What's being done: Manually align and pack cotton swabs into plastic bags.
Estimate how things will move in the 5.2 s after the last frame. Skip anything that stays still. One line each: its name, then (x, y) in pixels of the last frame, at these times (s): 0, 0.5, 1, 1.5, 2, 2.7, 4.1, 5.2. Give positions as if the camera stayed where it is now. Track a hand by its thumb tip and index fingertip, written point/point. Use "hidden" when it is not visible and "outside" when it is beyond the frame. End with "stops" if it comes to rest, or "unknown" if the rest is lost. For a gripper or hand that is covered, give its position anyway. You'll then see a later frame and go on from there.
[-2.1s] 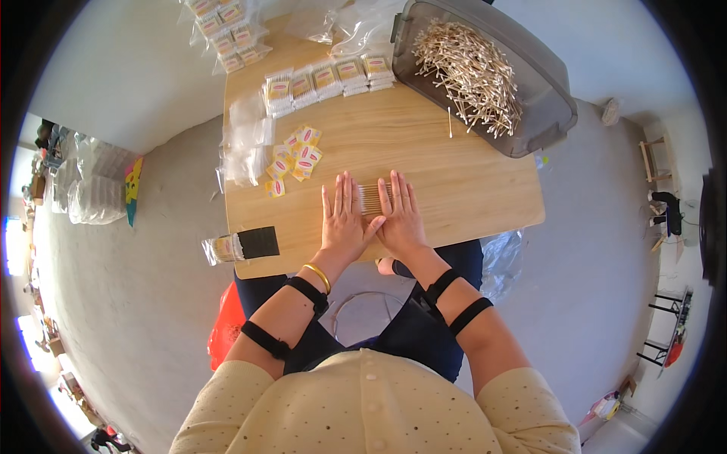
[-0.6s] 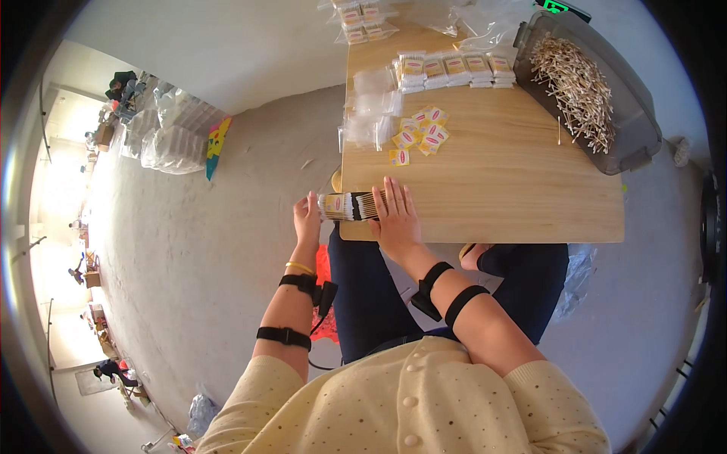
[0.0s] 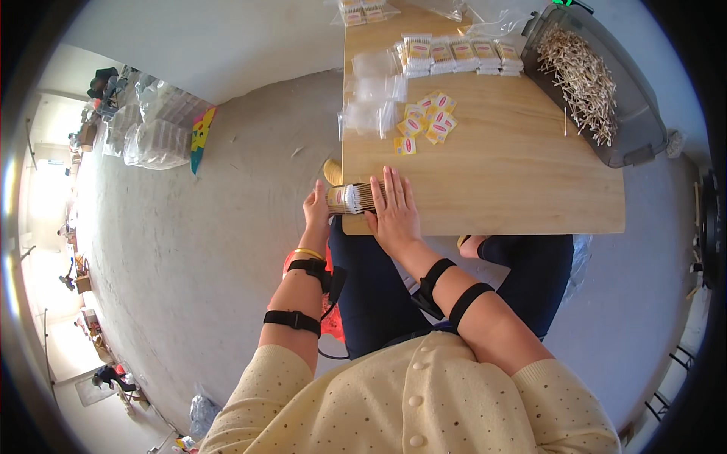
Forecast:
bundle of cotton swabs: (367, 197) (358, 198) (360, 199) (346, 200) (343, 196) (347, 197) stops
left hand: (316, 178)/(329, 189) (313, 176)/(324, 192) (315, 176)/(322, 197) (315, 179)/(328, 191) (332, 193)/(340, 191) (326, 201)/(328, 196) (323, 199)/(328, 201) (337, 190)/(334, 193)
right hand: (367, 214)/(376, 176) (346, 218)/(360, 178) (358, 223)/(373, 178) (352, 224)/(364, 178) (352, 212)/(340, 177) (367, 213)/(361, 193) (364, 207)/(370, 198) (362, 204)/(369, 198)

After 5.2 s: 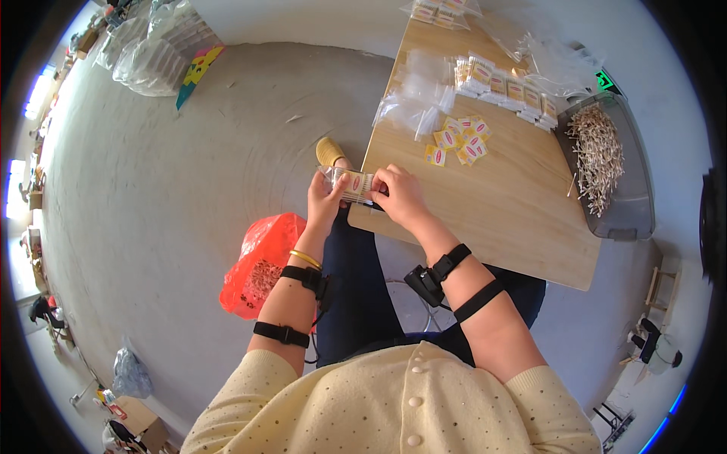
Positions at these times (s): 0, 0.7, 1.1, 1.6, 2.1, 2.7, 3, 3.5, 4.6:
bundle of cotton swabs: (357, 186) (350, 185) (348, 184) (335, 183) (327, 178) (309, 177) (352, 202) (415, 246) (483, 283)
small clear plastic bag with yellow label: (354, 185) (349, 185) (348, 184) (337, 183) (331, 179) (321, 178) (369, 203) (438, 244) (496, 280)
left hand: (347, 174)/(340, 175) (348, 177)/(348, 175) (345, 178)/(347, 177) (345, 177)/(346, 177) (338, 174)/(339, 175) (314, 174)/(324, 163) (358, 202)/(373, 183) (435, 257)/(439, 226) (459, 280)/(477, 240)
right hand: (369, 196)/(379, 192) (349, 217)/(376, 176) (364, 206)/(372, 176) (364, 202)/(355, 177) (362, 198)/(350, 187) (348, 192)/(350, 188) (413, 221)/(415, 211) (471, 259)/(474, 248) (533, 306)/(531, 299)

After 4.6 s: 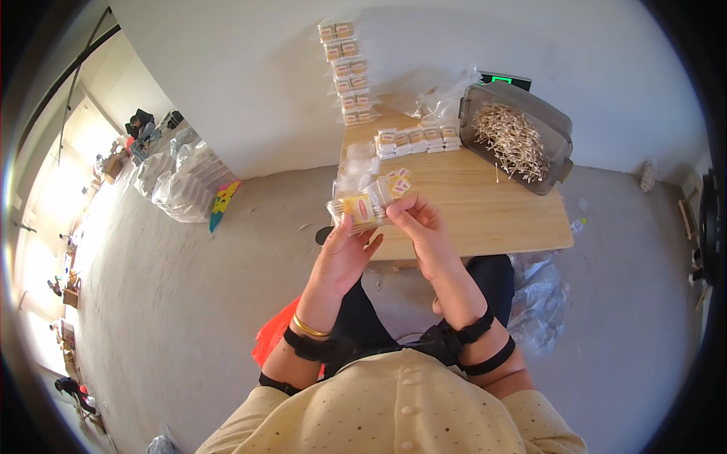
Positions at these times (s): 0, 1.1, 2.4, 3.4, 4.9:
bundle of cotton swabs: (353, 211) (432, 232) (428, 245) (425, 243) (403, 231)
small clear plastic bag with yellow label: (361, 208) (432, 229) (428, 245) (425, 241) (409, 229)
left hand: (338, 212)/(358, 203) (419, 219)/(418, 212) (424, 235)/(416, 237) (423, 231)/(414, 230) (415, 238)/(401, 227)
right hand: (390, 210)/(392, 210) (445, 217)/(442, 213) (429, 239)/(437, 244) (429, 237)/(434, 235) (431, 229)/(424, 220)

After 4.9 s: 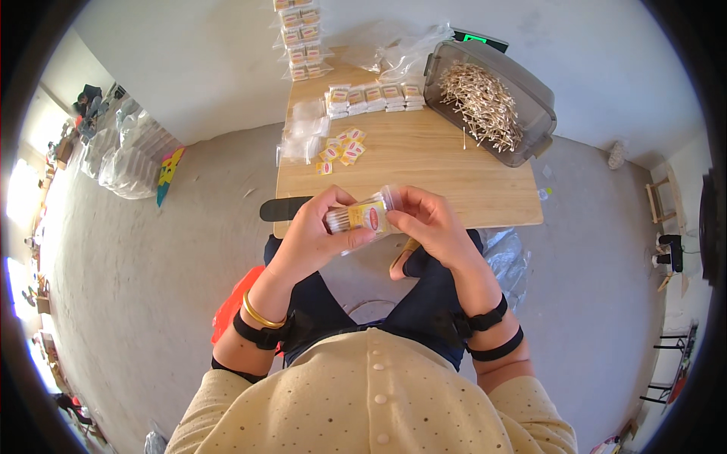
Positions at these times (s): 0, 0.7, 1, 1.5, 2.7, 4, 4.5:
bundle of cotton swabs: (357, 217) (362, 211) (361, 211) (360, 214) (381, 221) (400, 240) (400, 244)
small clear plastic bag with yellow label: (363, 215) (366, 211) (364, 211) (362, 214) (381, 221) (400, 240) (400, 244)
left hand: (372, 229)/(354, 212) (337, 187)/(344, 201) (332, 190)/(344, 201) (332, 193)/(343, 205) (372, 228)/(373, 209) (383, 251)/(389, 224) (382, 251)/(389, 226)
right hand: (391, 215)/(382, 201) (387, 215)/(381, 207) (385, 211)/(381, 209) (381, 210)/(383, 209) (393, 241)/(392, 203) (404, 255)/(413, 224) (404, 256)/(405, 231)

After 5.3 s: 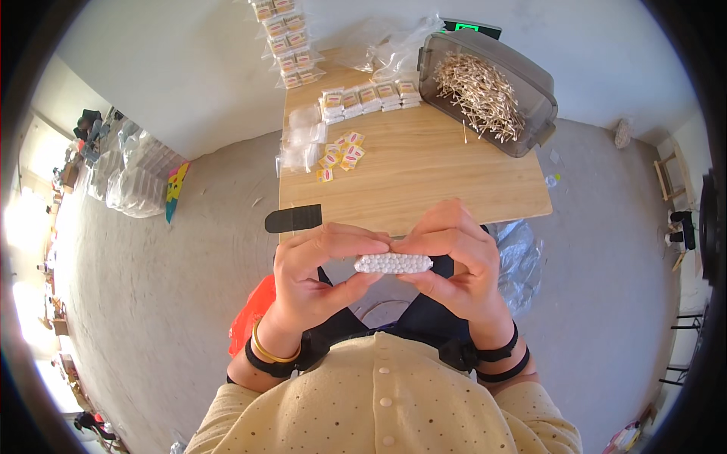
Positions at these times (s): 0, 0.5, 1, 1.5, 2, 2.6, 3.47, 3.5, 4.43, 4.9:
bundle of cotton swabs: (394, 263) (394, 259) (385, 253) (374, 256) (347, 207) (353, 223) (355, 221) (352, 223) (346, 233) (340, 232)
small clear plastic bag with yellow label: (394, 263) (394, 259) (385, 253) (376, 254) (349, 207) (353, 223) (356, 217) (353, 218) (347, 230) (341, 229)
left hand: (379, 271)/(380, 246) (381, 269)/(381, 243) (374, 270)/(366, 235) (383, 268)/(374, 233) (320, 201)/(325, 179) (347, 216)/(348, 204) (356, 224)/(356, 196) (355, 223)/(355, 195) (360, 243)/(340, 206) (356, 240)/(338, 206)
right hand: (401, 276)/(399, 247) (403, 271)/(399, 243) (404, 265)/(397, 239) (394, 269)/(389, 231) (383, 204)/(388, 212) (386, 185)/(377, 208) (376, 190)/(377, 200) (377, 193)/(376, 202) (378, 239)/(377, 220) (372, 237)/(370, 221)

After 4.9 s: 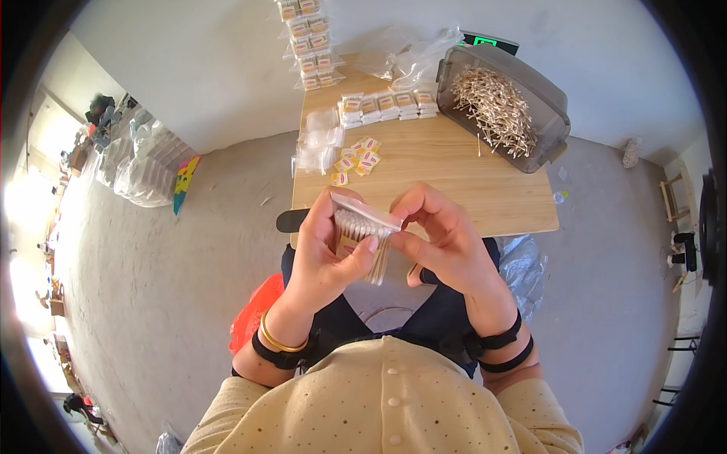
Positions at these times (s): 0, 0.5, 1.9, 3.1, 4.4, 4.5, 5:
bundle of cotton swabs: (361, 235) (357, 241) (349, 212) (379, 230) (405, 327) (402, 333) (398, 346)
small clear plastic bag with yellow label: (362, 232) (359, 238) (349, 210) (381, 227) (405, 327) (402, 333) (398, 346)
left hand: (376, 244)/(360, 209) (375, 247)/(361, 215) (373, 218)/(347, 177) (391, 239)/(392, 230) (391, 361)/(373, 347) (386, 366)/(369, 359) (390, 371)/(364, 370)
right hand: (392, 241)/(392, 225) (406, 245)/(390, 230) (388, 240)/(391, 221) (409, 200)/(410, 210) (408, 290)/(392, 283) (399, 297)/(384, 289) (398, 313)/(380, 300)

